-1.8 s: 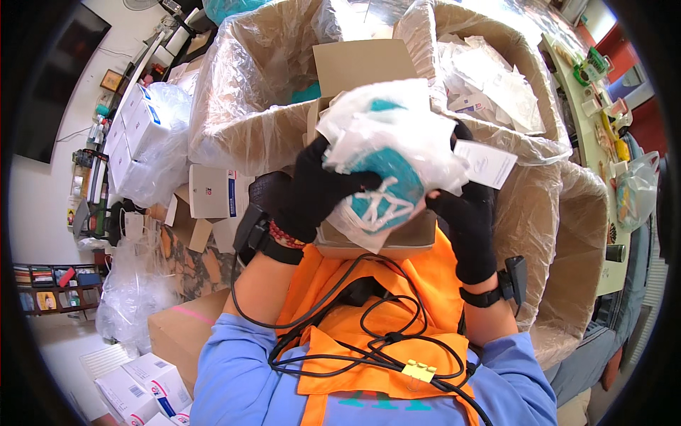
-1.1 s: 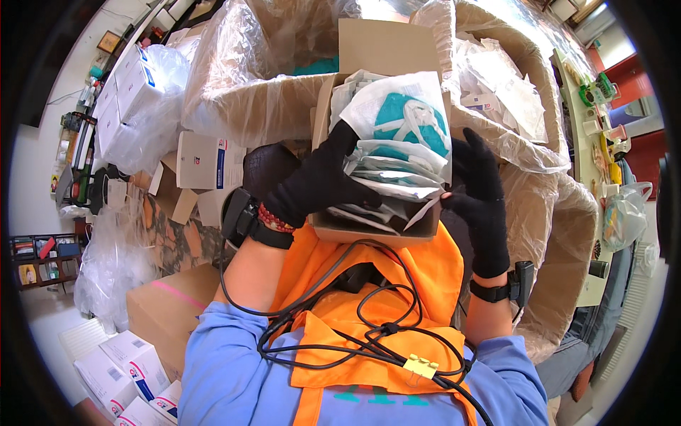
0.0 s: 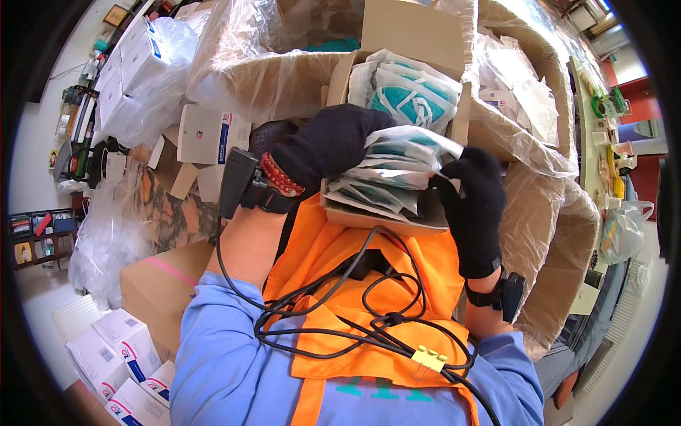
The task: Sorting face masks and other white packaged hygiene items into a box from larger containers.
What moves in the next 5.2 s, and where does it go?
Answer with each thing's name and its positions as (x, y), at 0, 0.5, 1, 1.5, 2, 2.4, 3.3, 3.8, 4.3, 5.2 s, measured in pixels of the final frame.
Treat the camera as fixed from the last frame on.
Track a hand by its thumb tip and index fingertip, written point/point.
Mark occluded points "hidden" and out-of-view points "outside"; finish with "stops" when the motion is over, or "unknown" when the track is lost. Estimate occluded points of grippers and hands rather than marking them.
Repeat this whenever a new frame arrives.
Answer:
stack of white mask packets: (394, 168) (378, 167) (395, 158) (416, 153) (421, 180) (415, 179) (406, 172) (452, 157) (485, 158) (486, 181)
left hand: (378, 143)/(393, 133) (324, 149)/(348, 108) (391, 210)/(406, 179) (405, 194)/(411, 179) (403, 184)/(416, 162) (402, 185)/(423, 154) (325, 119)/(325, 95) (357, 123)/(356, 106) (417, 162)/(419, 134) (402, 141)/(393, 141)
right hand: (438, 186)/(451, 165) (424, 183)/(420, 150) (440, 164)/(434, 150) (446, 172)/(442, 159) (441, 187)/(438, 163) (423, 202)/(425, 166) (451, 189)/(453, 187) (499, 191)/(499, 196) (531, 190)/(531, 182) (533, 206)/(539, 184)

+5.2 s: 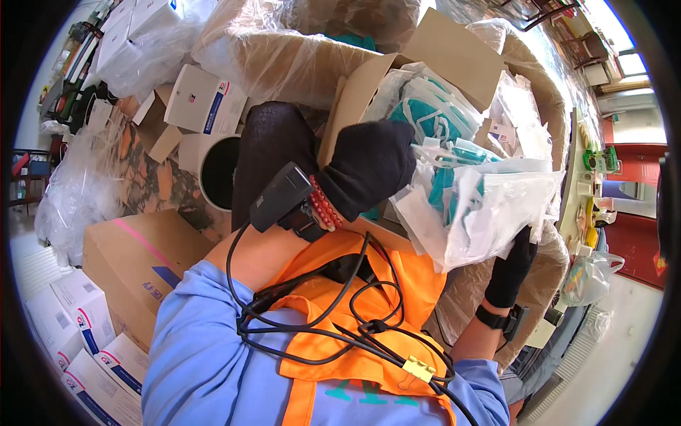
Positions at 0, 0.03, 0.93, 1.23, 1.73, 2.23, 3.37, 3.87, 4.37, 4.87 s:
stack of white mask packets: (479, 204) (478, 205) (486, 209) (495, 194) (483, 188) (471, 178) (508, 211) (498, 201) (471, 180) (482, 180)
left hand: (412, 149)/(402, 147) (410, 146)/(400, 144) (441, 144)/(448, 121) (463, 203)/(469, 173) (449, 188)/(451, 171) (411, 148)/(403, 135) (398, 131)/(396, 119) (458, 199)/(450, 182) (420, 164)/(425, 159) (429, 161)/(433, 144)
right hand: (514, 236)/(524, 218) (515, 236)/(525, 218) (526, 223)/(521, 206) (501, 220)/(518, 204) (493, 220)/(509, 199) (506, 212)/(501, 207) (513, 239)/(530, 226) (501, 222)/(518, 208) (502, 214)/(508, 202) (501, 219)/(511, 209)

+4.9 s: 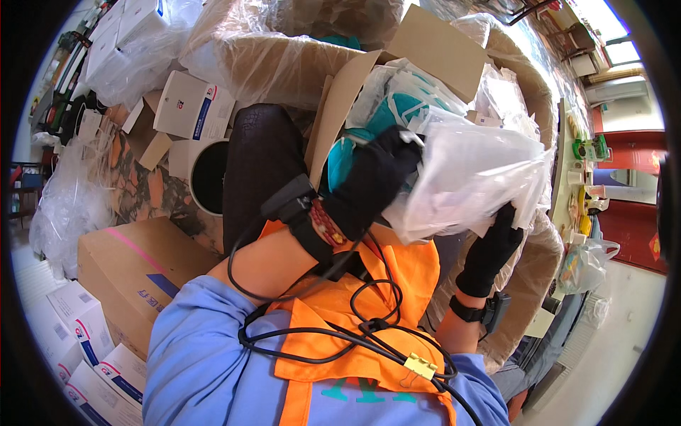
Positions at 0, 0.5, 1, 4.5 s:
stack of white mask packets: (470, 176) (505, 195) (510, 208) (450, 222)
left hand: (417, 160)/(420, 143) (377, 109)/(373, 104) (441, 189)/(441, 152) (428, 134)/(450, 155)
right hand: (492, 214)/(502, 203) (527, 222)/(530, 207) (515, 210)/(516, 195) unknown

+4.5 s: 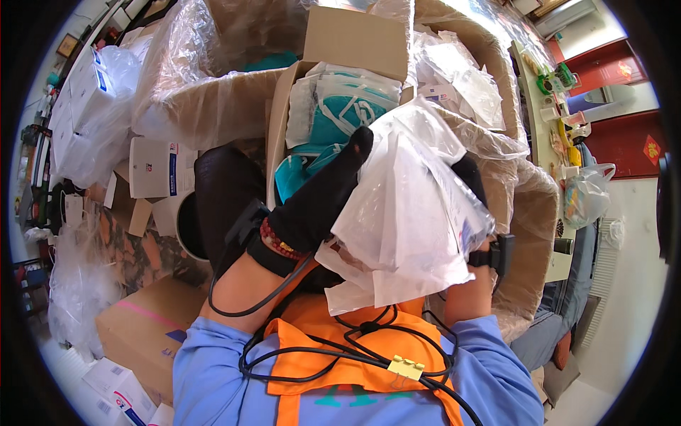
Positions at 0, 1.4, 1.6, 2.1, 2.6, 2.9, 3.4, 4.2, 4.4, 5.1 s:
stack of white mask packets: (410, 208) (466, 181) (461, 158) (462, 74) stops
stack of packaged teal masks: (343, 106) (343, 106) (343, 106) (343, 106) (343, 106) (365, 118) (359, 124) (360, 127) (367, 133) (389, 148)
empty white mask wrapper: hidden (346, 90) (393, 121) hidden hidden hidden hidden hidden hidden hidden
teal face mask: hidden (374, 182) (374, 182) (374, 182) (366, 153) hidden hidden hidden hidden hidden
left hand: (357, 130)/(393, 141) (291, 135)/(284, 108) (339, 145)/(342, 127) (277, 127)/(284, 118) (275, 105)/(263, 85) (345, 104)/(346, 62) (375, 131)/(393, 94) (396, 133)/(400, 105) (374, 134)/(376, 110) (361, 155)/(359, 104)

